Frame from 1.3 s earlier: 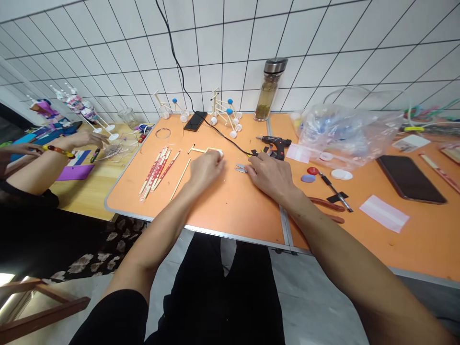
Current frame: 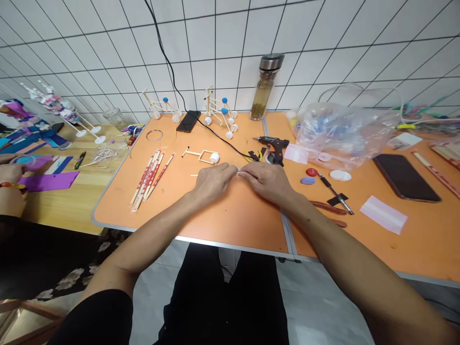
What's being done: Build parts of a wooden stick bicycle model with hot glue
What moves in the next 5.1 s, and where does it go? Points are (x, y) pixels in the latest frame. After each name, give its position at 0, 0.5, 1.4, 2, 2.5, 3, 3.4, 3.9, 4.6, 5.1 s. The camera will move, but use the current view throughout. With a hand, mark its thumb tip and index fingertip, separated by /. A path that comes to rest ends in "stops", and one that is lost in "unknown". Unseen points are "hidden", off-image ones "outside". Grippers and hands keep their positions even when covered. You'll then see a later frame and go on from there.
thin bare wooden stick: (214, 173) (215, 177) (214, 180) (212, 178) (213, 180) (213, 181) (211, 185) (209, 185) (215, 184) (215, 184)
left hand: (230, 173)/(232, 177) (234, 174)/(235, 178) (239, 178)/(240, 181) (234, 174)/(235, 179) (235, 176)/(238, 180) (235, 178)/(235, 184) (222, 172)/(228, 171) (196, 161)/(202, 157) (195, 160)/(201, 158) (200, 163)/(205, 163)
right hand: (242, 171)/(240, 175) (239, 170)/(243, 179) (238, 169)/(252, 185) (236, 172)/(241, 178) (237, 171)/(246, 183) (239, 175)/(247, 185) (237, 180)/(243, 188) (235, 183)/(240, 188) (222, 154)/(221, 151) (208, 156)/(208, 154)

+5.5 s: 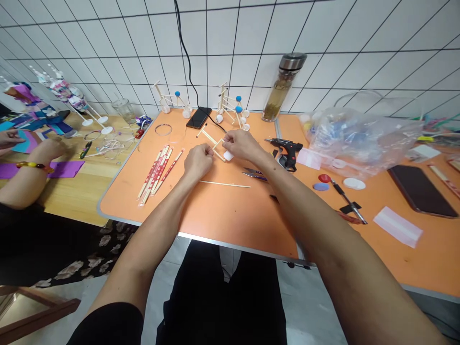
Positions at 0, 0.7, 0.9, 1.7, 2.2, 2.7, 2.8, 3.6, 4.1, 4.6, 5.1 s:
wooden bicycle fork with white wheel: (216, 145) (233, 140) (236, 140) (235, 133) (239, 134) (239, 136) (240, 135) (241, 136) (243, 136) (248, 132) (248, 132)
left hand: (208, 159)/(212, 158) (235, 150)/(229, 153) (237, 150)/(228, 153) (236, 143)/(226, 148) (241, 143)/(230, 149) (241, 143)/(231, 150) (239, 144)/(231, 150) (239, 146)/(231, 151) (240, 146)/(231, 151) (240, 150)/(233, 154) (238, 150)/(233, 153)
right hand: (226, 144)/(224, 146) (240, 144)/(242, 148) (241, 146)/(241, 148) (249, 141)/(249, 148) (245, 147)/(241, 147) (241, 152)/(240, 152) (242, 151)/(241, 151) (246, 145)/(246, 153) (243, 148)/(247, 153) (247, 144)/(250, 148) (247, 144)/(250, 149)

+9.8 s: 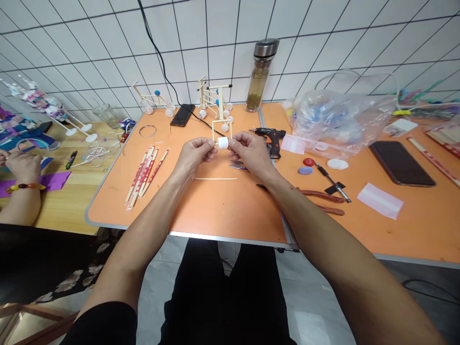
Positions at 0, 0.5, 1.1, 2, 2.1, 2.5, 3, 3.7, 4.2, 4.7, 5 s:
wooden bicycle fork with white wheel: (221, 120) (220, 120) (221, 120) (219, 121) (219, 120) (220, 121) (220, 124) (215, 134) (220, 138) stops
left hand: (220, 139)/(215, 146) (220, 141)/(214, 148) (220, 141)/(214, 146) (220, 140)/(214, 147) (220, 140)/(213, 147) (221, 141)/(213, 148) (218, 140)/(213, 145) (213, 133)/(207, 141) (217, 139)/(212, 145) stops

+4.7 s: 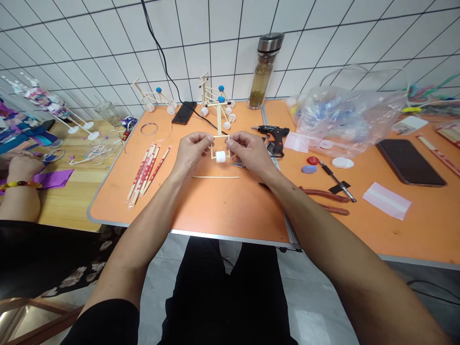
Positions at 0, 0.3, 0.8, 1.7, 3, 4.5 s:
right hand: (222, 138)/(228, 146) (221, 140)/(229, 148) (228, 145)/(227, 149) (230, 140)/(228, 139) (225, 147)/(229, 147) (231, 126)/(232, 143)

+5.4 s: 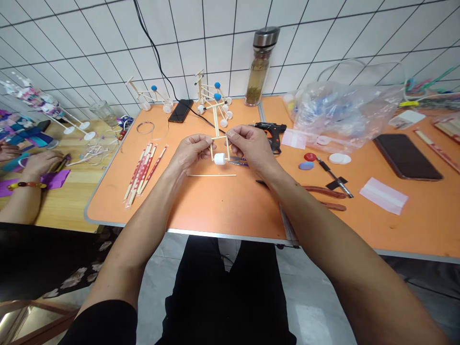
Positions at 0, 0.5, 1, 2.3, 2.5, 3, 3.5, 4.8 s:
wooden bicycle fork with white wheel: (218, 136) (209, 129) (206, 129) (196, 141) (197, 140) (198, 140) (194, 135) (193, 132)
thin bare wooden stick: (212, 174) (212, 174) (212, 174) (212, 174) (212, 174) (212, 174) (212, 174) (215, 164)
left hand: (218, 138)/(211, 143) (209, 132)/(203, 137) (204, 132)/(201, 136) (194, 143)/(190, 142) (196, 148)/(195, 146) (200, 154)/(200, 151) (195, 147)/(195, 146) (213, 162)/(214, 165)
right hand: (222, 126)/(229, 142) (220, 134)/(225, 147) (218, 145)/(223, 152) (222, 147)/(224, 150) (223, 146)/(224, 149) (222, 147)/(224, 150) (225, 151)/(222, 154) (235, 148)/(228, 150)

